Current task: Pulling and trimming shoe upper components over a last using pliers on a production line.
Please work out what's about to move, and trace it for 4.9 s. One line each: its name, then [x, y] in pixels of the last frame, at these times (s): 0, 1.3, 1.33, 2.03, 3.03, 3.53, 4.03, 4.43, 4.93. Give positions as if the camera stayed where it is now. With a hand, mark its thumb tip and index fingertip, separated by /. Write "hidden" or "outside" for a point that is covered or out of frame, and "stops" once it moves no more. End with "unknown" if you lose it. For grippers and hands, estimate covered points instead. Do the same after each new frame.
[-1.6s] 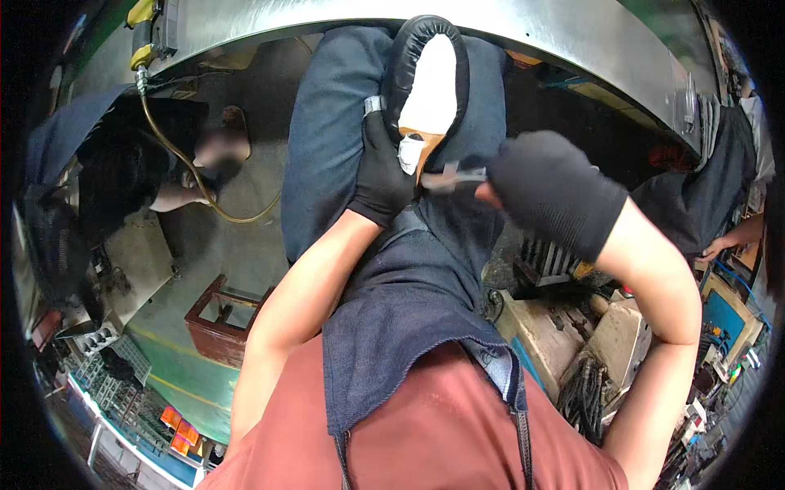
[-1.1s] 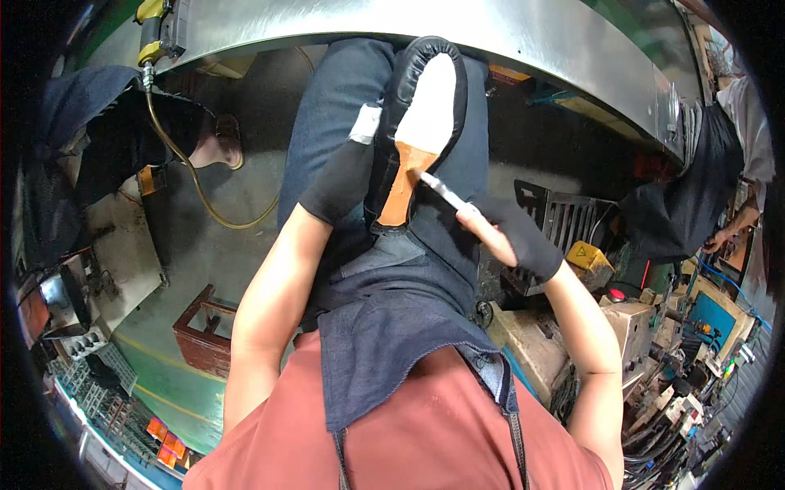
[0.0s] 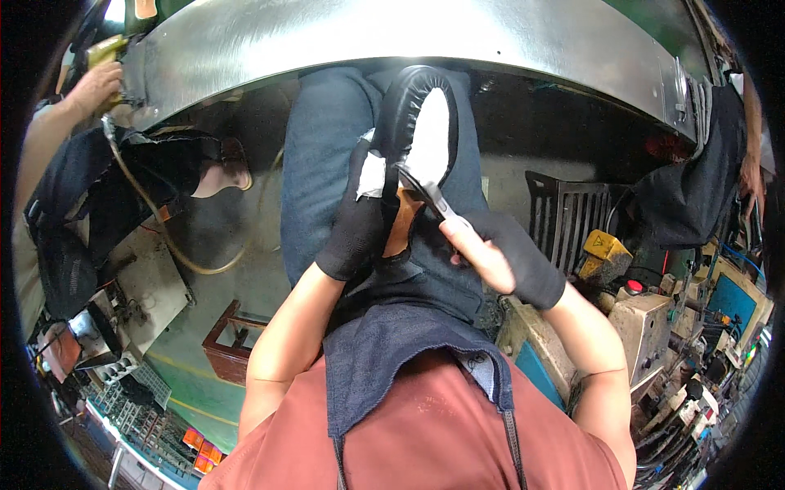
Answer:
metal lasting pliers: [433, 197] [468, 237] [464, 235] [455, 234] [462, 212] [466, 199] [478, 181] [421, 206] [446, 216]
black shoe on last with white and tan insole: [415, 159] [421, 161] [420, 161] [391, 155] outside outside outside hidden hidden
black shoe on last with white and tan insole: hidden hidden hidden outside outside [327, 133] [420, 226] [382, 192] [388, 213]
left hand: [389, 194]/[389, 166] [419, 156]/[399, 133] [422, 159]/[398, 132] [409, 158]/[387, 102] outside [328, 151]/[329, 121] [432, 246]/[430, 171] [363, 102]/[394, 108] [345, 144]/[406, 142]
right hand: [449, 226]/[462, 231] [466, 261]/[467, 273] [464, 264]/[468, 272] [458, 244]/[443, 260] [443, 159]/[434, 178] [468, 213]/[453, 216] [461, 207]/[458, 222] [424, 244]/[404, 248] [459, 240]/[439, 264]

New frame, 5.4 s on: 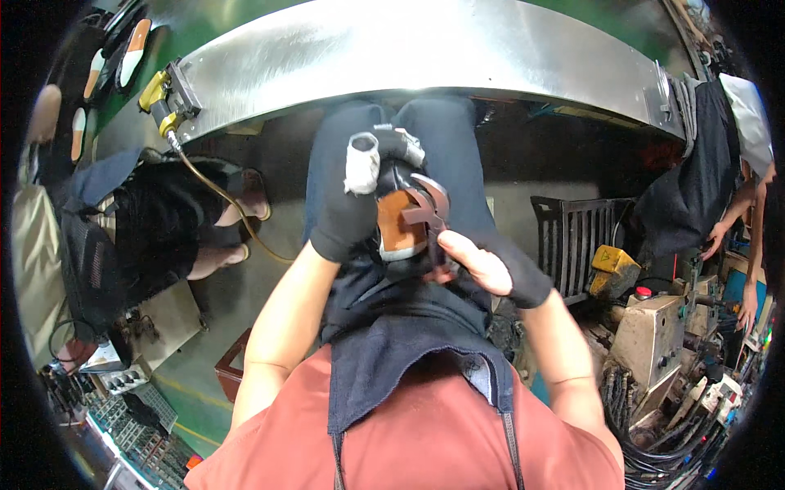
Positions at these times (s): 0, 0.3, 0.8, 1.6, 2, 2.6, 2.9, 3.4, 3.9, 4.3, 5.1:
metal lasting pliers: [433, 218] [424, 202] [420, 211] [452, 356] [451, 352] [462, 356] [460, 230] [449, 169] [444, 193] [469, 196] [461, 233]
black shoe on last with white and tan insole: [400, 213] [403, 206] [393, 206] [401, 291] [415, 302] [431, 292] [396, 200] [416, 202] [420, 187] [435, 181] [422, 197]
left hand: [375, 140]/[413, 148] [377, 131]/[413, 135] [367, 141]/[403, 151] [358, 261]/[412, 221] [418, 248]/[423, 233] [316, 220]/[368, 198] [379, 186]/[411, 183] [406, 215]/[381, 179] [417, 226]/[388, 180] [438, 192]/[416, 146] [407, 230]/[395, 224]
right hand: [439, 233]/[413, 245] [440, 218]/[411, 257] [421, 238]/[418, 257] [444, 351]/[448, 326] [441, 350]/[440, 326] [441, 338]/[436, 314] [449, 273]/[448, 272] [462, 181]/[452, 209] [458, 204]/[478, 192] [489, 210]/[507, 201] [471, 249]/[481, 262]

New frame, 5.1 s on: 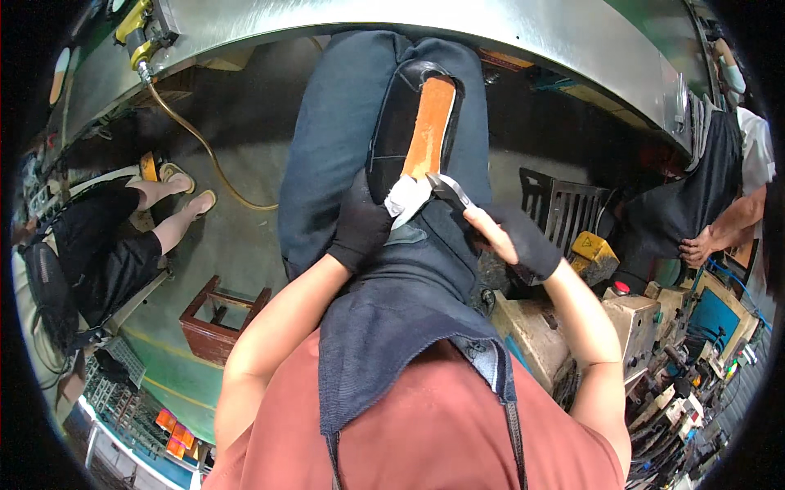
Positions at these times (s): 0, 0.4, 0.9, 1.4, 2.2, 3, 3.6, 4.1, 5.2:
metal lasting pliers: [455, 196] [418, 207] [400, 229] [492, 212] [440, 183] [452, 157] [459, 195] [500, 183] [435, 128]
black shoe on last with white and tan insole: [416, 149] [414, 150] [410, 151] [413, 149] [418, 131] [419, 127] [417, 124] [423, 130] outside
left hand: [396, 184]/[382, 176] [404, 224]/[386, 182] [404, 233]/[383, 190] [419, 157]/[375, 95] [390, 165]/[386, 139] [377, 107]/[416, 118] [416, 146]/[403, 107] [417, 121]/[415, 107] [472, 20]/[477, 11]
right hand: [465, 216]/[472, 230] [427, 240]/[449, 223] [425, 255]/[443, 240] [497, 248]/[502, 257] [462, 196]/[480, 191] [467, 185]/[481, 195] [464, 219]/[496, 210] [502, 210]/[504, 226] [443, 142]/[432, 170]

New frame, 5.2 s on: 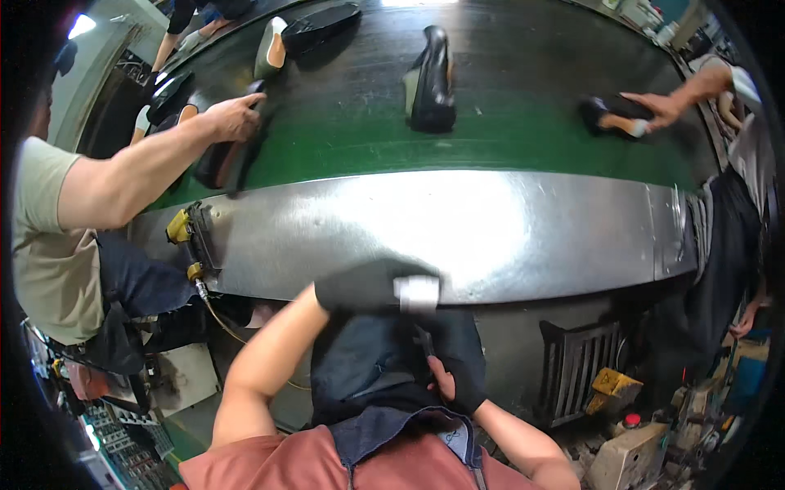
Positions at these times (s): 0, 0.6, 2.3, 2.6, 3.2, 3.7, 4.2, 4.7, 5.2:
metal lasting pliers: [426, 344] [448, 365] [446, 369] [446, 365] [471, 289] [477, 253] stops
left hand: [421, 296]/[432, 274] [421, 410]/[409, 406] [345, 353]/[348, 349] [344, 356]/[349, 352] [341, 361]/[341, 355] [320, 405]/[314, 403] [379, 351]/[358, 309] [365, 345]/[347, 304] [375, 375]/[341, 348]
right hand: [430, 358]/[426, 375] [455, 370]/[449, 379] [460, 373]/[452, 397] [462, 370]/[454, 392] [484, 304]/[503, 306] [446, 368]/[468, 353] [440, 366]/[468, 359] [461, 293]/[475, 286] [510, 283]/[518, 286]

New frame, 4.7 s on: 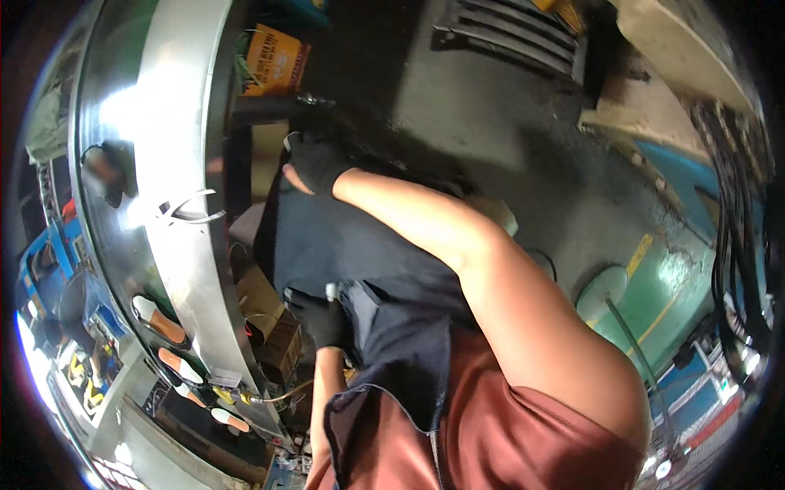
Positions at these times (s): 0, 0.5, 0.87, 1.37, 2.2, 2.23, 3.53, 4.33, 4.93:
thin white stick: hidden hidden hidden hidden [350, 445] [354, 450] [366, 393] [348, 394] [347, 368]
left hand: [333, 287]/[287, 291] [358, 296]/[321, 316] [367, 298]/[337, 322] [353, 297]/[320, 314] [379, 374]/[365, 369] [382, 381]/[372, 374] [398, 342]/[394, 336] [376, 343]/[377, 338] [370, 316]/[366, 313]
right hand: [292, 175]/[297, 152] [347, 86]/[356, 75] [360, 81]/[373, 72] [320, 94]/[337, 95] [342, 392]/[329, 371] [346, 374]/[329, 358] [369, 300]/[373, 292] [374, 305]/[376, 292] [358, 304]/[353, 301]

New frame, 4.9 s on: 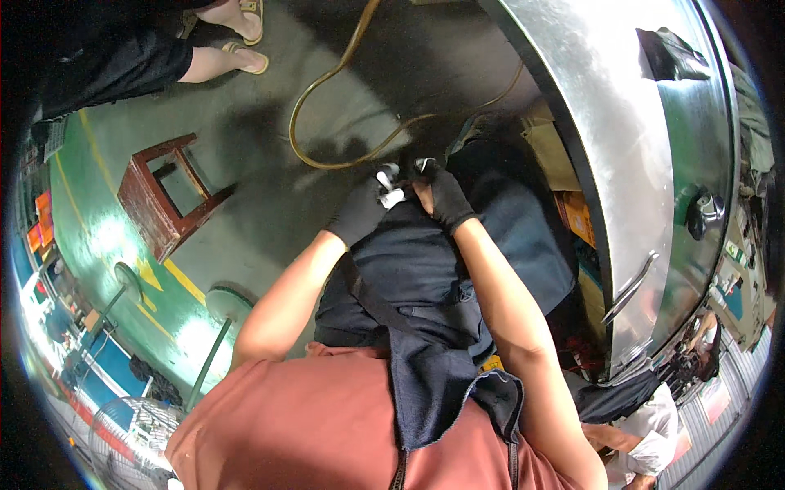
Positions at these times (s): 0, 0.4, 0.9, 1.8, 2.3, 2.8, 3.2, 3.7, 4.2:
metal lasting pliers: [638, 279] [638, 279] [638, 279] [638, 279] [638, 279] [636, 283] [631, 295] [570, 332] [550, 326]
black shoe on last with white and tan insole: [671, 55] [671, 55] [671, 55] [545, 251] [555, 380] [574, 332] [562, 315] [565, 328] [577, 352]
thin white stick: [385, 183] [399, 190] stops
left hand: [399, 198]/[394, 178] [372, 224]/[366, 216] [613, 200]/[633, 177] [478, 213]/[501, 150] [560, 366]/[583, 357] [618, 290]/[608, 282] [620, 266]/[605, 260] [624, 276]/[609, 275] [611, 319]/[602, 306]
right hand: [415, 182]/[415, 168] [514, 268]/[526, 253] [510, 250]/[504, 248] [545, 339]/[544, 334] [624, 301]/[630, 306] [621, 280]/[629, 287] [612, 287]/[606, 289] [549, 338]/[526, 316] [518, 330]/[508, 323]

